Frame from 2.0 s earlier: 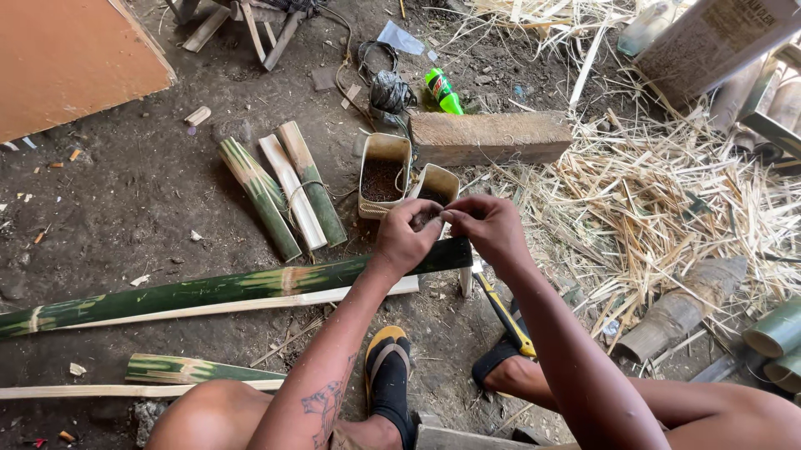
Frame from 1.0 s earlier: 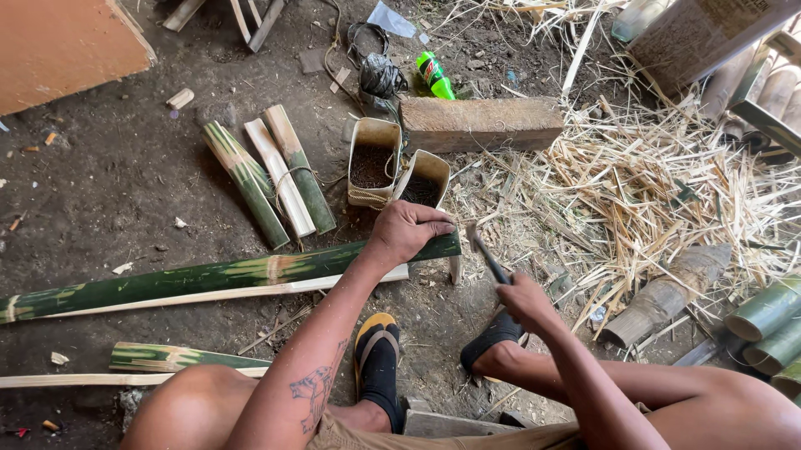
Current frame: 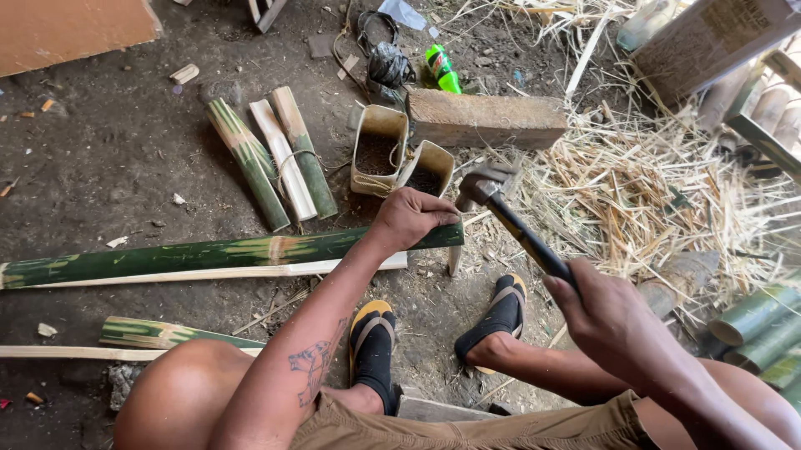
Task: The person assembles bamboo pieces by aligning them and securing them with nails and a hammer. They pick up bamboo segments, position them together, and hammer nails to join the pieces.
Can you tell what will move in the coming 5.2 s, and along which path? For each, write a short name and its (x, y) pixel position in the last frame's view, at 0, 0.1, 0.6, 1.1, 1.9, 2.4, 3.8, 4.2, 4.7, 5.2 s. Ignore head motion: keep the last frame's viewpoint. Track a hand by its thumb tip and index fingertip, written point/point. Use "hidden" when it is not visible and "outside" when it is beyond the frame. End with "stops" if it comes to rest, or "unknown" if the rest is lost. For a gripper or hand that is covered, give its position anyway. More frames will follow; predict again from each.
claw hammer with yellow and black handle: (528, 240) (540, 230) (535, 247) (530, 248) (546, 226) (526, 232) (508, 264) (513, 264) (521, 262) (525, 255)
small metal nail: hidden hidden hidden hidden hidden hidden hidden (417, 189) (438, 191) (461, 211)
left hand: (456, 220)/(458, 212) (455, 221)/(456, 213) (457, 265)/(448, 222) (461, 255)/(451, 216) (438, 247)/(435, 232) (435, 242)/(436, 232) (416, 244)/(408, 206) (422, 182)/(435, 162) (444, 190)/(441, 184) (462, 217)/(462, 204)
right hand: (547, 284)/(571, 297) (556, 276)/(575, 290) (558, 281)/(548, 300) (561, 281)/(556, 300) (565, 274)/(585, 283) (556, 270)/(574, 276) (529, 306)/(551, 307) (524, 302)/(541, 311) (536, 303)/(543, 320) (548, 303)/(555, 318)

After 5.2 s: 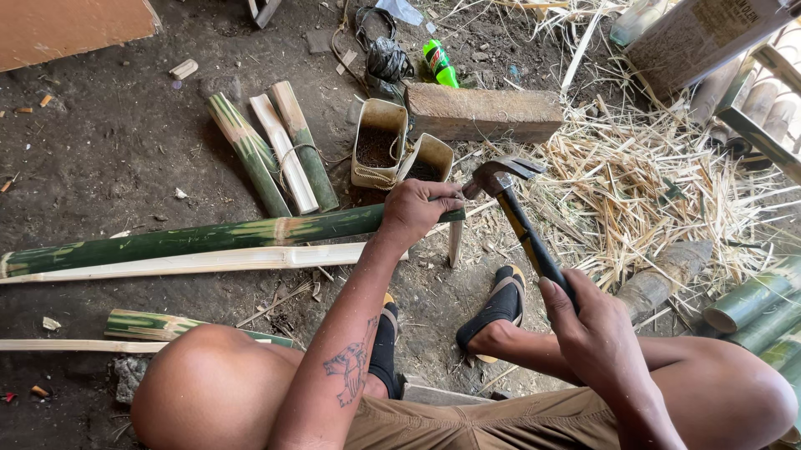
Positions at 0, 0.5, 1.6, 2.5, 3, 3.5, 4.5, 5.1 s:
claw hammer with yellow and black handle: (526, 234) (515, 234) (578, 210) (511, 225) (535, 224) (483, 294) (491, 308) (491, 308)
long green bamboo slat: (206, 238) (203, 237) (195, 243) (185, 243) (186, 248) (185, 251) (503, 203) (551, 208)
short bamboo piece, pale inside: (454, 243) (454, 243) (454, 243) (454, 243) (454, 243) (454, 243) (681, 201) hidden
left hand: (461, 203)/(460, 190) (460, 198)/(462, 196) (458, 232)/(450, 201) (460, 229)/(449, 208) (460, 234)/(450, 200) (425, 232)/(417, 205) (345, 256)/(336, 205) (470, 236)/(470, 242)
right hand: (548, 282)/(555, 296) (536, 277)/(545, 281) (573, 281)/(581, 287) (544, 271)/(562, 275) (548, 262)/(559, 275) (496, 321)/(506, 304) (553, 195)/(545, 194) (524, 210)/(555, 201)

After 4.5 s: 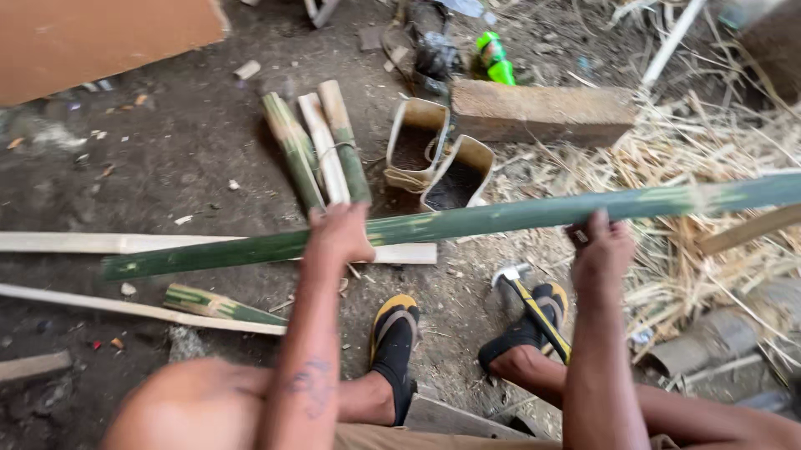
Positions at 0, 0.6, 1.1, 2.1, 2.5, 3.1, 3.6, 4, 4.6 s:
long green bamboo slat: (538, 214) (604, 220) (539, 249) stops
short green and cream bamboo piece: (294, 144) (294, 144) (294, 144) (289, 165) (369, 220) (395, 264) (379, 254) (398, 249) (386, 256)
left hand: (369, 258)/(366, 207) (508, 243)/(508, 250) (346, 209)/(321, 208) (323, 188)/(321, 197) (386, 269)/(402, 273) (376, 253)/(386, 243) (387, 251)/(357, 233) (371, 249)/(354, 248) (340, 237)/(354, 239)
right hand: (600, 207)/(592, 205) (569, 221)/(609, 212) (386, 246)/(385, 239) (379, 251)/(374, 254) (412, 251)/(404, 246) (412, 291)/(393, 278) (403, 329)/(401, 297) (457, 287)/(443, 261) (457, 286)/(451, 269)

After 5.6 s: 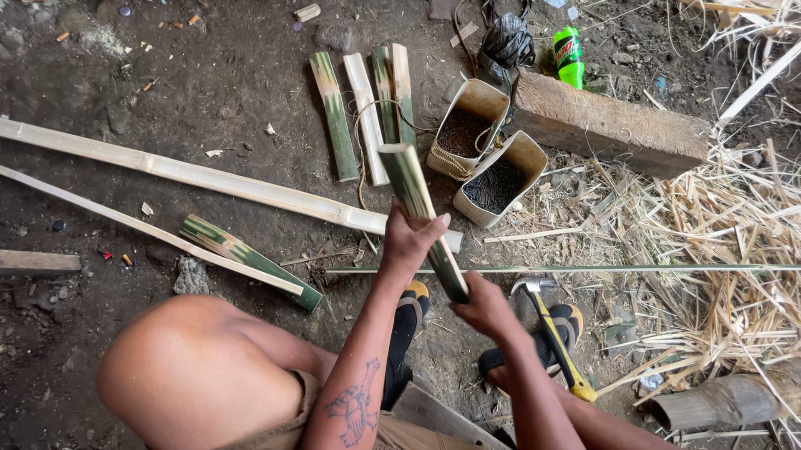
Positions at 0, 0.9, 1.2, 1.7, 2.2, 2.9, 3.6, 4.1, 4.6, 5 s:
long green bamboo slat: (601, 269) (635, 272) (648, 284) outside outside (797, 297) outside outside outside (752, 258)
short green and cream bamboo piece: (424, 222) (416, 232) (432, 232) (499, 238) (493, 235) (518, 239) (536, 237) (547, 244) (538, 222) (540, 223)
left hand: (448, 218)/(428, 203) (417, 259)/(430, 228) (433, 231)/(433, 213) (505, 249)/(495, 215) (510, 253)/(509, 223) (544, 249)/(552, 246) (557, 259)/(550, 222) (572, 268)/(570, 226) (543, 219)/(550, 223) (543, 225)/(550, 227)
right hand: (450, 306)/(459, 289) (519, 265)/(519, 266) (571, 261)/(571, 269) (798, 280)/(785, 279) outside outside outside outside (730, 285)/(714, 259) (500, 197)/(501, 192)

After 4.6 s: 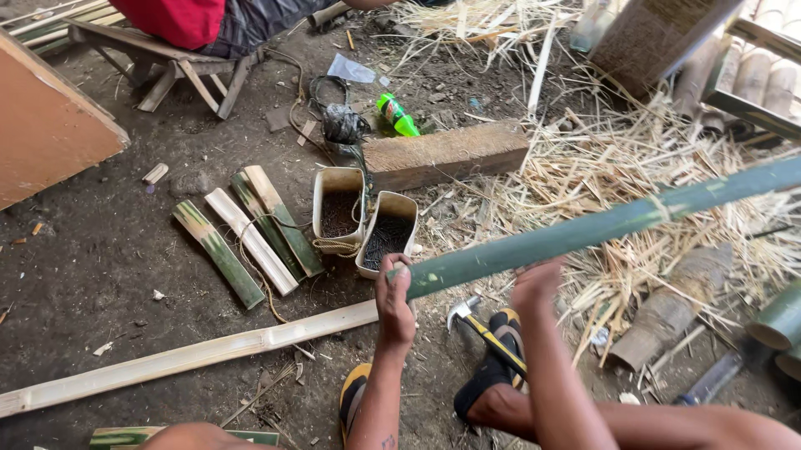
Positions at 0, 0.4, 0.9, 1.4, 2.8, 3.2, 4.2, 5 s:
long green bamboo slat: (626, 219) (541, 239) (529, 236) (588, 241) (555, 278) (547, 287) (550, 283) (596, 285)
short green and cream bamboo piece: (398, 273) (397, 276) (395, 274) hidden (402, 345) (404, 344) (406, 341) (396, 350)
left hand: (399, 269)/(409, 268) (396, 276)/(407, 272) (397, 273)/(405, 273) (400, 283)/(409, 286) (405, 360)/(424, 334) (407, 361)/(429, 332) (411, 358)/(428, 334) (400, 309)/(409, 290)
right hand: (570, 246)/(552, 230) (387, 254)/(387, 249) (384, 254)/(381, 249) (456, 313)/(461, 327) (445, 298)/(450, 299) (448, 302)/(450, 300) (445, 303)/(448, 301) (437, 299)/(450, 300)

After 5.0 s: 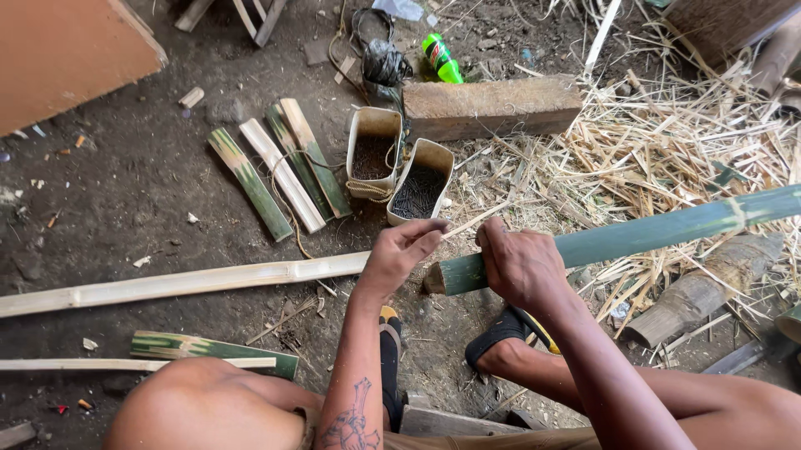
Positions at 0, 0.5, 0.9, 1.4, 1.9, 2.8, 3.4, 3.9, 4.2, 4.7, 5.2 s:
claw hammer with yellow and black handle: (532, 325) (532, 325) (532, 325) (532, 325) (518, 294) (519, 315) (560, 304) (509, 244) (483, 219) (521, 289) (507, 311)
long green bamboo slat: (645, 235) (656, 239) (659, 239) (660, 237) (682, 221) (682, 228) (674, 229) (675, 227) (651, 221) (652, 230) (654, 229)
small metal nail: (446, 229) (423, 223) (443, 258) (448, 259) (448, 250) (448, 253) (447, 249) (445, 248) hidden hidden hidden
left hand: (445, 241)/(451, 227) (424, 226)/(418, 222) (445, 265)/(441, 253) (451, 266)/(447, 254) (449, 255)/(443, 246) (449, 255)/(444, 246) (449, 252)/(447, 245) (443, 256)/(439, 245) (466, 253)/(423, 231) (468, 253)/(446, 248) (471, 253)/(444, 244)
right hand: (479, 237)/(491, 240) (469, 238)/(480, 242) (468, 239)/(482, 242) (512, 276)/(515, 279) (506, 299)/(512, 293) (523, 352)/(546, 334) (572, 345)/(584, 349) (495, 273)/(524, 264) (482, 259)/(512, 251) (555, 327)/(564, 338) (534, 326)/(548, 332)

